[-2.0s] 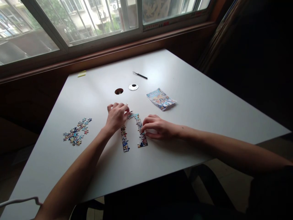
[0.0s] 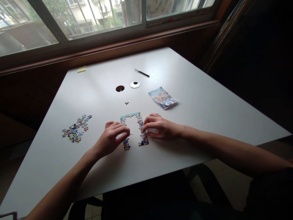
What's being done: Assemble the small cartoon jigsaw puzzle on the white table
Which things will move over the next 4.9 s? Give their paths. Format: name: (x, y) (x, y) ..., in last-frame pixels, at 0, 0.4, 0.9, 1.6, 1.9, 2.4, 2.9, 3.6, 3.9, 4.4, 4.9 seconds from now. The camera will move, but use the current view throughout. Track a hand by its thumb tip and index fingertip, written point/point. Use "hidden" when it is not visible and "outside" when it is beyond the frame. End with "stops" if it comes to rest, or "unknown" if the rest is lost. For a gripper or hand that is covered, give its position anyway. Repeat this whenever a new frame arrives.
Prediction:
dark blue jigsaw edge piece: (131, 134) (135, 143) (138, 144) (138, 143) (138, 143) (139, 143) (138, 144) (138, 143) (138, 143) (138, 144) (135, 144)
left hand: (128, 134)/(128, 135) (133, 144)/(133, 146) (135, 144)/(135, 146) (136, 145)/(136, 146) (135, 146)/(136, 147) (135, 146)/(137, 147) (134, 146)/(137, 147) (134, 146)/(137, 147) (134, 146)/(137, 147) (135, 147)/(139, 147) (131, 142)/(135, 126)
right hand: (148, 134)/(144, 133) (150, 144)/(146, 144) (149, 146)/(143, 145) (149, 146)/(143, 146) (149, 146)/(144, 145) (149, 145)/(144, 145) stops

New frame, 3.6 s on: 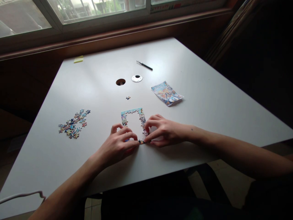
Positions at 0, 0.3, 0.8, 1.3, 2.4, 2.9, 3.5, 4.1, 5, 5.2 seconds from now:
left hand: (135, 144)/(138, 146) (135, 144)/(139, 145) (136, 145)/(140, 146) (133, 140)/(137, 124) (126, 129)/(120, 105) (125, 124)/(123, 105) (125, 116)/(125, 101) (130, 100)/(130, 89) (133, 97)/(138, 99) (130, 95)/(132, 97)
right hand: (152, 144)/(146, 143) (152, 144)/(146, 144) (152, 145)/(145, 143) (153, 144)/(146, 141) (151, 134)/(143, 130) (150, 130)/(143, 127) stops

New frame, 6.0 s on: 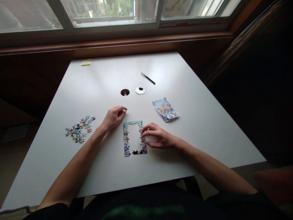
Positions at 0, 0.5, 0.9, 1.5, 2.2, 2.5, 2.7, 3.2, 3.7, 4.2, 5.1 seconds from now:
dark blue jigsaw edge piece: (125, 112) (123, 121) (125, 126) (131, 140) (132, 146) (132, 146) (132, 146) (130, 149) (130, 154) stops
left hand: (126, 113)/(127, 111) (122, 124)/(123, 120) (124, 129)/(126, 124) (130, 141)/(131, 138) (130, 147)/(131, 145) (131, 147)/(132, 146) (131, 147)/(132, 145) (128, 148)/(130, 146) (128, 154)/(129, 145) stops
right hand: (148, 142)/(142, 139) (147, 142)/(142, 139) (147, 142)/(142, 139) (144, 144)/(141, 141) (137, 148)/(135, 145) (136, 149)/(135, 147) (135, 149)/(135, 146) (135, 150)/(135, 147) (135, 154)/(134, 151) (134, 154)/(134, 151) (138, 153)/(137, 151)

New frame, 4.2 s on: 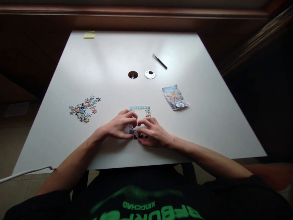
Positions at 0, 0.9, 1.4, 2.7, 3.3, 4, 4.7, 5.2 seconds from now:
left hand: (134, 137)/(134, 128) (133, 136)/(135, 129) (133, 136)/(136, 129) (133, 135)/(134, 129) (133, 134)/(137, 124) (134, 132)/(137, 123) (131, 120)/(134, 115) (116, 106)/(118, 101)
right hand: (140, 137)/(139, 135) (143, 138)/(143, 135) (144, 139)/(140, 136) (143, 138)/(139, 137) (150, 122)/(149, 120) (150, 121)/(150, 116) stops

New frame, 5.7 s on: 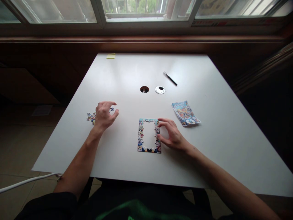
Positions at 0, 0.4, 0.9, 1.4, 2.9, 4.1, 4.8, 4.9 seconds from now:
pile of loose jigsaw pieces: (98, 117) (98, 117) (102, 115) (111, 114) (130, 117) stops
left hand: (117, 109)/(116, 105) (109, 123)/(106, 104) (110, 123)/(105, 104) (120, 122)/(118, 106) (135, 117)/(135, 106) (105, 104)/(118, 100) (117, 109)/(118, 114) (118, 110)/(118, 115)

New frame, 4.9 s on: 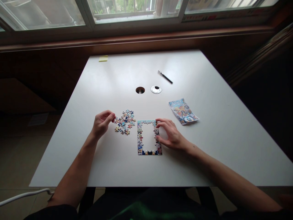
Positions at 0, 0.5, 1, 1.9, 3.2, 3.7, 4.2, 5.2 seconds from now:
light multicolored jigsaw piece: hidden hidden hidden hidden hidden (126, 125) (123, 118) (144, 136)
left hand: (114, 115)/(115, 119) (116, 117)/(116, 119) (117, 117)/(116, 119) (118, 118)/(118, 120) (125, 129)/(127, 127) (125, 128)/(126, 127) (121, 120)/(124, 117) (145, 141)/(142, 136)
right hand: (158, 136)/(158, 129) (159, 136)/(158, 129) (158, 136)/(157, 129) (158, 136)/(158, 129) (159, 136)/(158, 129) (158, 135)/(157, 129) (159, 136)/(157, 129) (153, 139)/(152, 134)

